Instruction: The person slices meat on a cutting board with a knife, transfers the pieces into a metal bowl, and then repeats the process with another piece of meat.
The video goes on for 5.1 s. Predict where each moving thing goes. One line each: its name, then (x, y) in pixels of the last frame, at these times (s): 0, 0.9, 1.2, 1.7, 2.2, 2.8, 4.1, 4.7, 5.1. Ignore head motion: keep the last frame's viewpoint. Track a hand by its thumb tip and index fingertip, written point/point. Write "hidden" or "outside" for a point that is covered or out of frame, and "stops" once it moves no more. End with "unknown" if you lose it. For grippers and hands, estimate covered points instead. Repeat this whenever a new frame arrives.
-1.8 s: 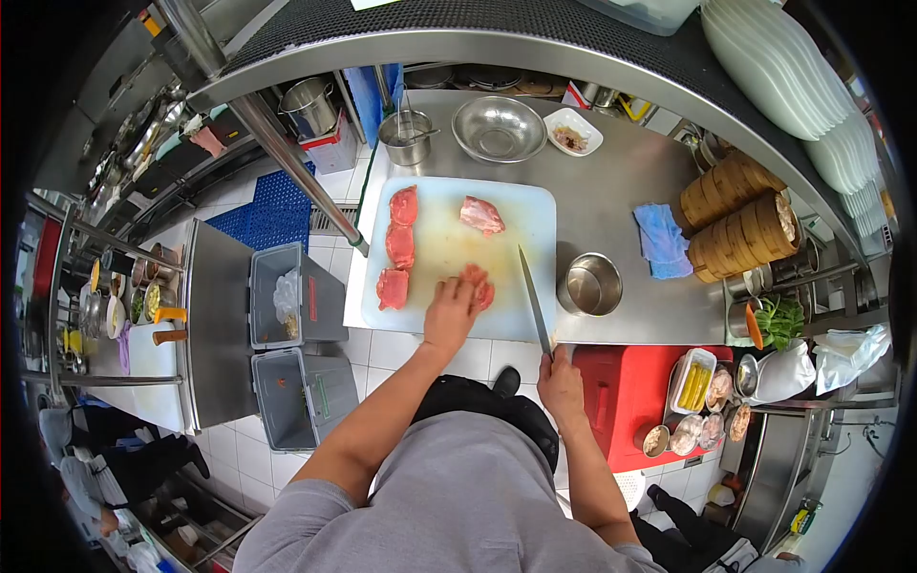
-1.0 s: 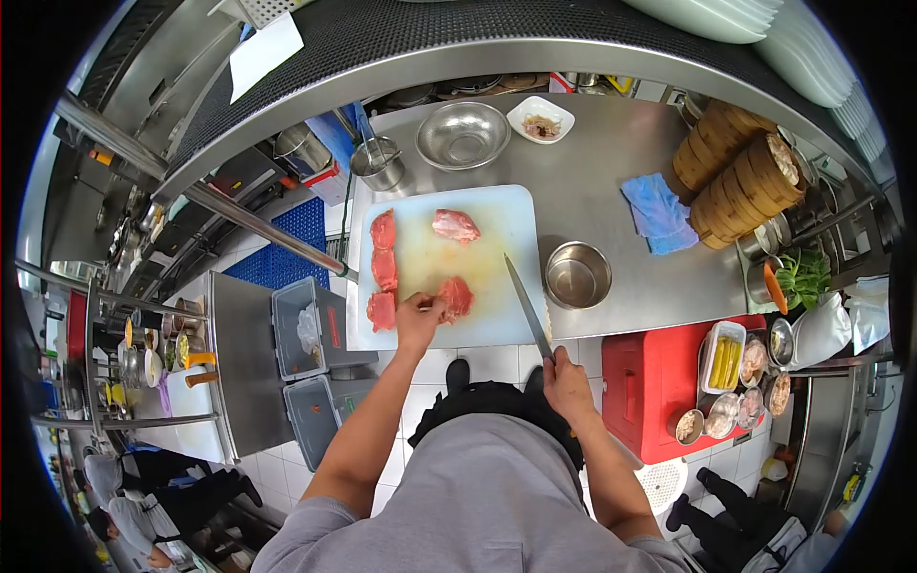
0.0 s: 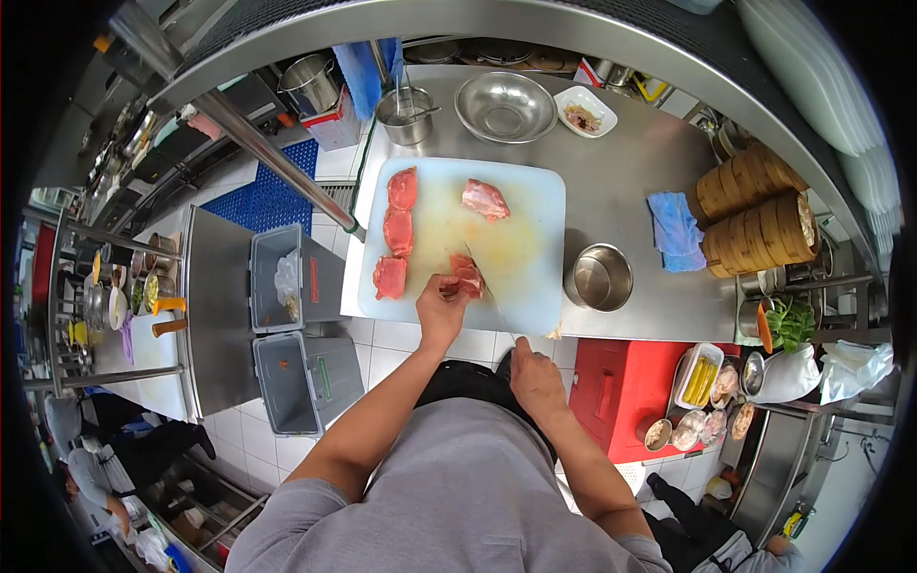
kitchen knife with yellow handle: (496, 307) (489, 291) (509, 327) (489, 293) (486, 282) (484, 289) (490, 304) (481, 280) (476, 287)
raw red meat slice: (466, 276) (465, 283) (468, 280) (471, 275) (474, 277) (477, 275) stops
right hand: (517, 353)/(522, 351) (516, 345)/(518, 336) (532, 377)/(537, 362) (519, 346)/(520, 337) (515, 335)/(516, 326) (512, 345)/(513, 334) (516, 352)/(518, 345) (498, 328)/(502, 320) (500, 339)/(502, 329)

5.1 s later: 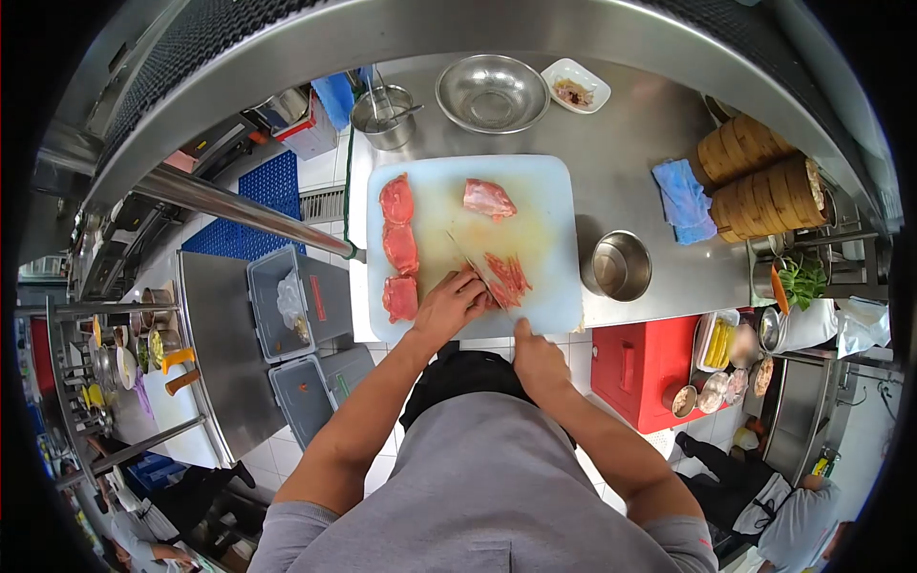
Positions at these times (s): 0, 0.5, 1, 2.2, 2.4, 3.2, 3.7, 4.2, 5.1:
kitchen knife with yellow handle: (493, 294) (494, 295) (483, 282) (494, 307) (481, 279) (498, 318) (500, 293) (508, 331) (498, 305)
right hand: (526, 345)/(526, 333) (527, 344)/(528, 329) (513, 333)/(514, 320) (527, 361)/(529, 354) (507, 329)/(511, 317) (528, 366)/(531, 358) (530, 343)/(531, 334) (541, 381)/(542, 374) (520, 345)/(531, 341)

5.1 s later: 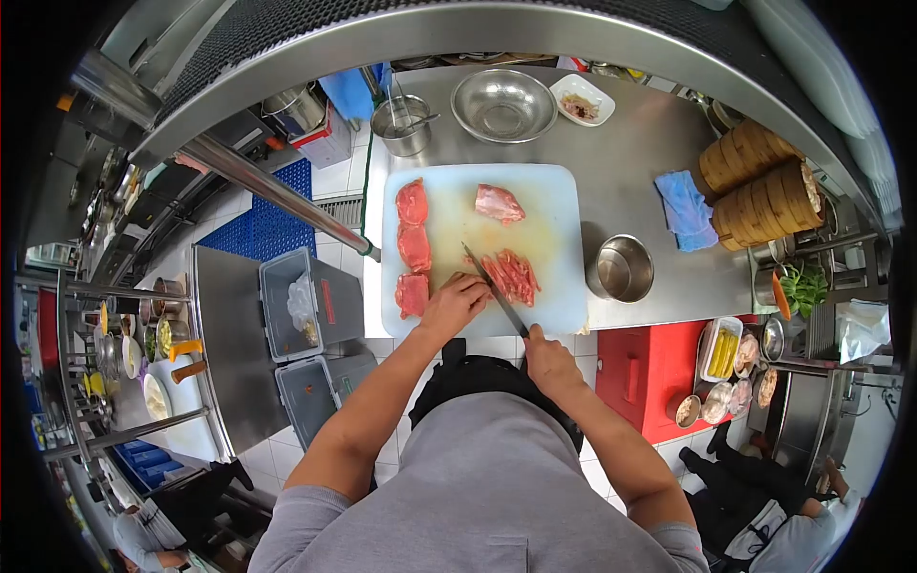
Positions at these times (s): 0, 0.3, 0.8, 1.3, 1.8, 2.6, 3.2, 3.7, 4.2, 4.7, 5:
kitchen knife with yellow handle: (506, 304) (494, 288) (506, 312) (506, 296) (552, 292) (533, 303) (525, 312) (509, 287) (540, 320) (566, 323) (551, 302)
raw red meat slice: (509, 278) (509, 279) (513, 278) (512, 278) (528, 267) (530, 268) (528, 270) (528, 268) (531, 268) (524, 270) (500, 274)
left hand: (485, 297)/(486, 290) (486, 299)/(487, 293) (476, 301)/(477, 295) (481, 302)/(484, 293) (490, 292)/(499, 285) (497, 301)/(497, 296) (498, 294)/(496, 294) (497, 293)/(498, 287) (526, 319)/(529, 283) (508, 291)/(492, 251) (512, 278)/(480, 241)
right hand: (526, 343)/(537, 340) (516, 327)/(525, 322) (534, 346)/(541, 340) (531, 333)/(538, 328) (570, 328)/(578, 324) (559, 345)/(566, 337) (548, 354)/(555, 351) (528, 329)/(537, 324) (556, 356)/(578, 342) (557, 348)/(568, 344) (552, 340)/(554, 347)

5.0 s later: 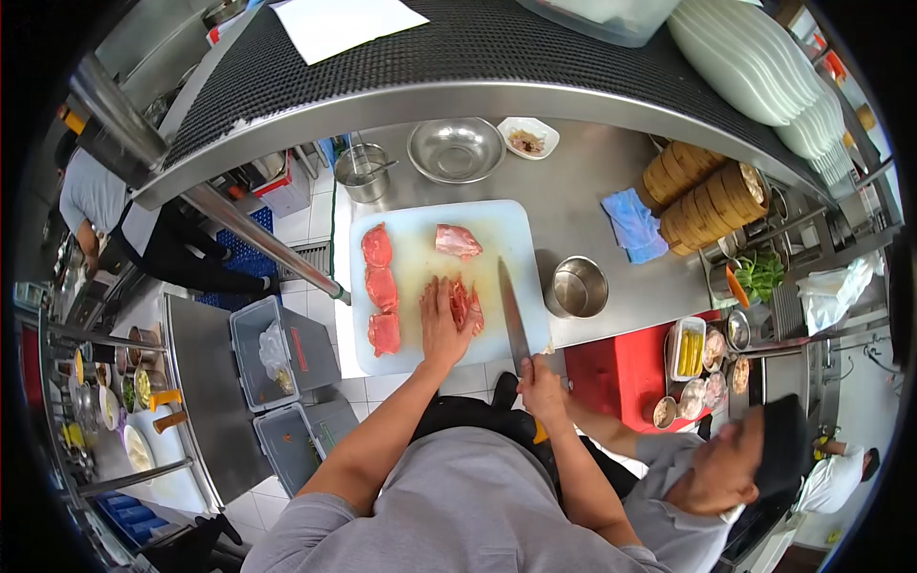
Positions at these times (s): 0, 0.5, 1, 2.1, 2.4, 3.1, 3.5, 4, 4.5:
kitchen knife with yellow handle: (514, 327) (484, 355) (615, 335) (610, 301) (648, 317) (572, 326) (514, 340) (532, 359) (520, 317)
raw red meat slice: (464, 307) (462, 299) (589, 288) (574, 292) stops
raw red meat slice: (377, 245) (377, 245) (377, 245) (377, 245) (377, 245) (377, 245) (377, 243) (392, 234) (471, 318)
left hand: (476, 308)/(443, 277) (470, 293)/(462, 272) (600, 262)/(597, 255) (452, 327)/(449, 319) (566, 289)/(563, 281) (376, 290)/(364, 289) (378, 239)/(359, 243) (396, 227)/(382, 228) (470, 312)/(455, 307)
right hand: (519, 361)/(523, 368) (487, 365)/(488, 372) (615, 373)/(609, 384) (624, 338)/(624, 348) (653, 352)/(649, 363) (592, 364)/(597, 369) (540, 383)/(547, 388) (547, 400)/(557, 403) (554, 347)/(560, 343)

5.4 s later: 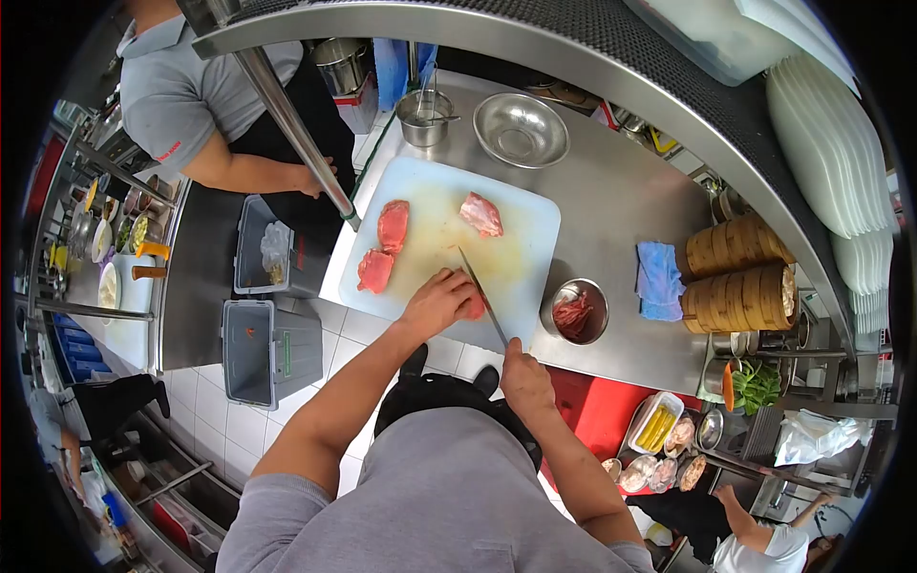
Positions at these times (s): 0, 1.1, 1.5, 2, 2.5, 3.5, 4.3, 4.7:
kitchen knife with yellow handle: (491, 312) (485, 315) (488, 322) (482, 312) (478, 305) (471, 302) (467, 292) (465, 278)
right hand: (512, 360)/(517, 355) (501, 368)/(504, 359) (508, 369)/(510, 360) (506, 366)/(509, 355) (503, 360)/(505, 350) (484, 355)/(493, 342) (485, 341)/(495, 335) (485, 308)/(498, 300)

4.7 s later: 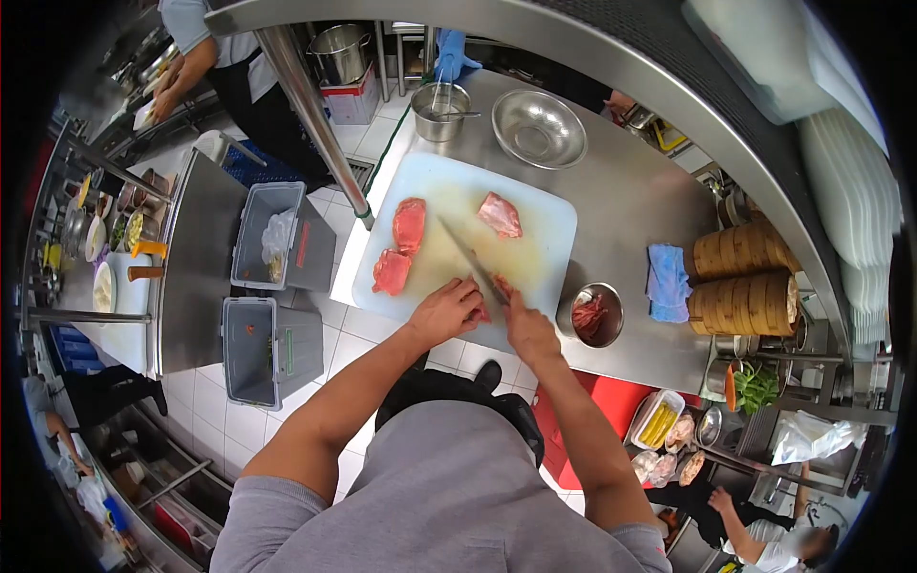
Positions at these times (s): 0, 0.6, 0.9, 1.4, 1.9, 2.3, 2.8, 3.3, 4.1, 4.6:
kitchen knife with yellow handle: (484, 281) (538, 317) (528, 327) (503, 341) (493, 317) (486, 303) (498, 339) (501, 324) (497, 311) (560, 322)
raw red meat slice: (497, 295) (520, 291) (510, 291) (501, 287) (502, 285) (505, 285) (505, 288) (506, 289) (505, 289) (523, 291)
left hand: (473, 318)/(476, 305) (538, 330)/(542, 291) (475, 304)/(480, 291) (474, 315)/(476, 303) (470, 315)/(473, 305) (469, 316)/(474, 305) (469, 312)/(472, 303) (466, 314)/(473, 306) (462, 315)/(472, 306) (486, 297)/(526, 273)
right hand: (505, 311)/(517, 303) (551, 352)/(573, 342) (544, 382)/(552, 381) (526, 393)/(534, 387) (520, 374)/(523, 366) (507, 353)/(509, 345) (517, 386)/(524, 385) (524, 375)/(527, 367) (517, 349)/(524, 346) (561, 374)/(567, 375)

